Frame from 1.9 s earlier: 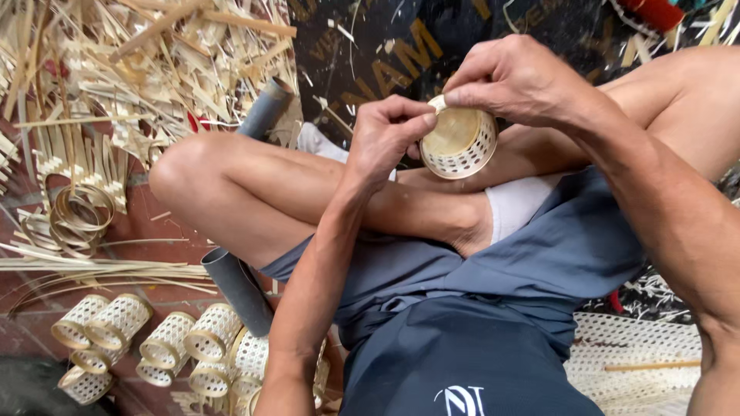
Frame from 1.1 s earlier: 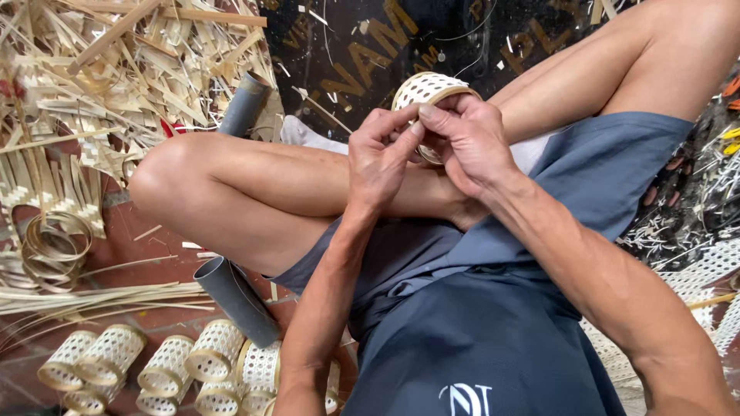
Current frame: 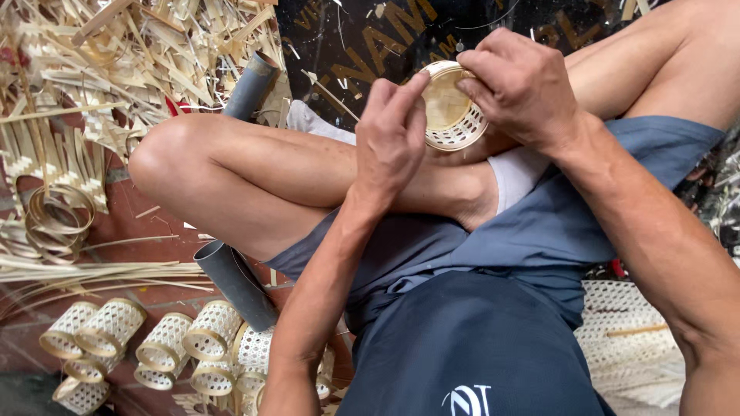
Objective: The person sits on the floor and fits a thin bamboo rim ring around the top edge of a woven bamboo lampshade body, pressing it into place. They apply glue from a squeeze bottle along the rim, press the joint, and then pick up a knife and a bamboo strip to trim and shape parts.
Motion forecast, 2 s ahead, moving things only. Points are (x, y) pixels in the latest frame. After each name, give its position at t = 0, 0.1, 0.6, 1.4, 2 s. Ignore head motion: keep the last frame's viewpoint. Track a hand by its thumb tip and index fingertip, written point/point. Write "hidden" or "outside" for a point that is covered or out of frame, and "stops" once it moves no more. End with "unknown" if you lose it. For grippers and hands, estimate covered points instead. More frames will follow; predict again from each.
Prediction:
woven bamboo lampshade body: (451, 106) (456, 102) (470, 92) (448, 78) (445, 83)
thin bamboo rim strip: (445, 67) (449, 61) (459, 53) (445, 37) (437, 45)
left hand: (420, 102)/(423, 73) (424, 97)/(429, 68) (449, 97)/(432, 70) (426, 47)/(424, 28) (418, 55)/(413, 44)
right hand: (465, 83)/(471, 62) (467, 73)/(473, 60) (501, 65)/(501, 51) (479, 73)/(489, 66) (458, 114)/(471, 100)

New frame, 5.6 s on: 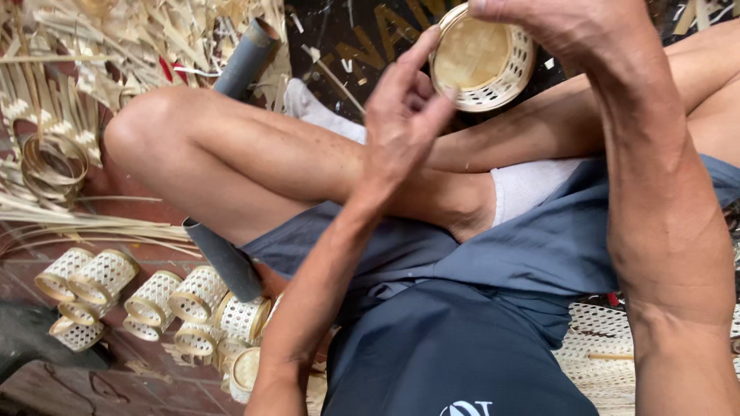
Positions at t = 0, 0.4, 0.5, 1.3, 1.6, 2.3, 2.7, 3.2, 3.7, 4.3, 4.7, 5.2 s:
woven bamboo lampshade body: (481, 58) (492, 51) (491, 47) (495, 72) (500, 84) (520, 105) (508, 119) (492, 109) (522, 90) (512, 84) (510, 84) (491, 84)
red-handled pruning shears: (613, 298) (613, 298) (613, 298) (613, 298) (613, 298) (613, 298) (613, 298) (613, 298) (596, 311) (734, 242) outside (577, 115)
thin bamboo rim strip: (456, 16) (487, 3) outside (509, 23) (525, 33) (534, 56) (541, 79) (517, 65) (522, 36) (511, 28) (513, 28) (495, 26)
left hand: (454, 89)/(433, 23) (438, 48)/(468, 4) (438, 46)/outside (450, 68)/(487, 18) (467, 58)/(495, 30) (474, 87)/(502, 61) (476, 86)/(495, 81) (453, 85)/(473, 72) (485, 57)/(497, 43) (475, 45)/(487, 28) (468, 54)/(484, 30) (459, 53)/(469, 29)

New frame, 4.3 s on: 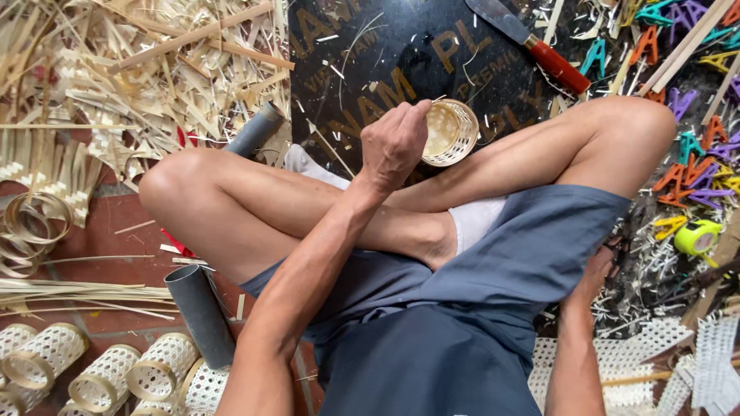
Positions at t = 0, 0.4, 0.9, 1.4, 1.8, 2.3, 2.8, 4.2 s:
woven bamboo lampshade body: (446, 132) (445, 132) (434, 131) (431, 134) (439, 141) (448, 145) stops
red-handled pruning shears: (608, 247) (616, 250) (493, 144) (487, 154) (488, 156) (618, 252) hidden (595, 286)
thin bamboo rim strip: (442, 101) (442, 100) (433, 98) (430, 101) (435, 109) (445, 113) (450, 112) (444, 119)
left hand: (422, 110)/(428, 100) (418, 115)/(427, 101) (413, 114)/(418, 99) (411, 117)/(417, 101) (416, 124)/(421, 112) (426, 125)/(433, 112) (431, 125)/(438, 112) (437, 125)/(433, 125)
right hand: (591, 234)/(602, 228) (612, 266)/(597, 223) (475, 159)/(471, 172) (468, 166)/(474, 189) (470, 172)/(472, 185) (600, 256)/(637, 247) (492, 134)/(498, 123) (454, 109)/(454, 104)

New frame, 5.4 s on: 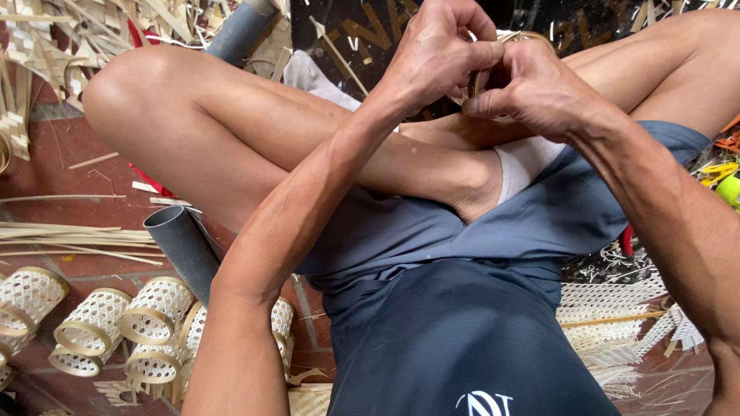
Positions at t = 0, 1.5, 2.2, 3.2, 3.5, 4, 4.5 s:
woven bamboo lampshade body: (509, 69) (526, 63) (501, 89) (517, 117) (532, 119) (533, 127) (527, 133)
thin bamboo rim strip: (486, 46) (537, 50) (512, 39) (528, 72) (522, 75) (521, 121) (526, 160)
left hand: (495, 48)/(489, 46) (528, 3)/(519, 22) (470, 69)/(468, 66) (484, 111)/(482, 88) (492, 112)/(501, 94) (512, 132)/(513, 115) (526, 170)/(518, 156)
right hand: (469, 110)/(462, 99) (558, 107)/(598, 89) (599, 94)/(591, 95) (555, 101)/(558, 91) (554, 83)/(550, 69) (529, 120)/(541, 103) (539, 164)/(551, 144)

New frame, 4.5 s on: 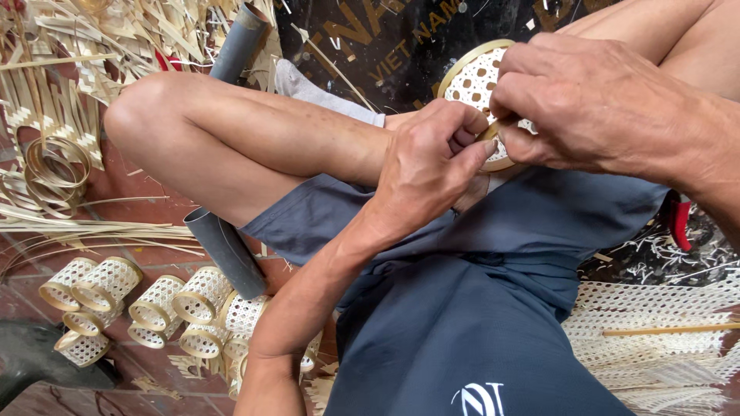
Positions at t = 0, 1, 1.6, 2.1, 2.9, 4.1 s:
woven bamboo lampshade body: (488, 102) (468, 102) (471, 102) (457, 119) (438, 71) outside
thin bamboo rim strip: (490, 132) (461, 95) (468, 98) (459, 111) (426, 21) outside
left hand: (489, 143)/(477, 128) (450, 147)/(443, 107) (450, 152)/(449, 115) (426, 163)/(422, 124) (413, 39)/(410, 16) outside
right hand: (508, 136)/(520, 112) (456, 123)/(452, 121) (462, 129)/(464, 127) (516, 125)/(525, 109) (449, 19)/(457, 15) outside

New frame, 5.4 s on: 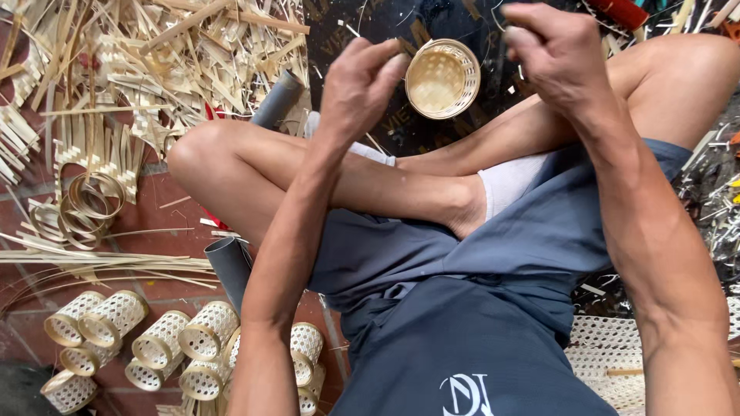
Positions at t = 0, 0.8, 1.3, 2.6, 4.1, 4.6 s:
woven bamboo lampshade body: (442, 79) (444, 86) (446, 97) (446, 96) (454, 118) (440, 105)
thin bamboo rim strip: (497, 14) (440, 53) (440, 64) (444, 62) (459, 85) (431, 74)
left hand: (403, 58)/(401, 39) (427, 70)/(419, 66) (431, 84)/(421, 75) (422, 97)/(407, 93) (428, 109)/(459, 75) (414, 101)/(412, 77)
right hand: (506, 29)/(499, 15) (462, 62)/(472, 65) (470, 60)/(480, 59) (481, 80)/(482, 72) (488, 90)/(477, 74) (466, 74)/(459, 67)

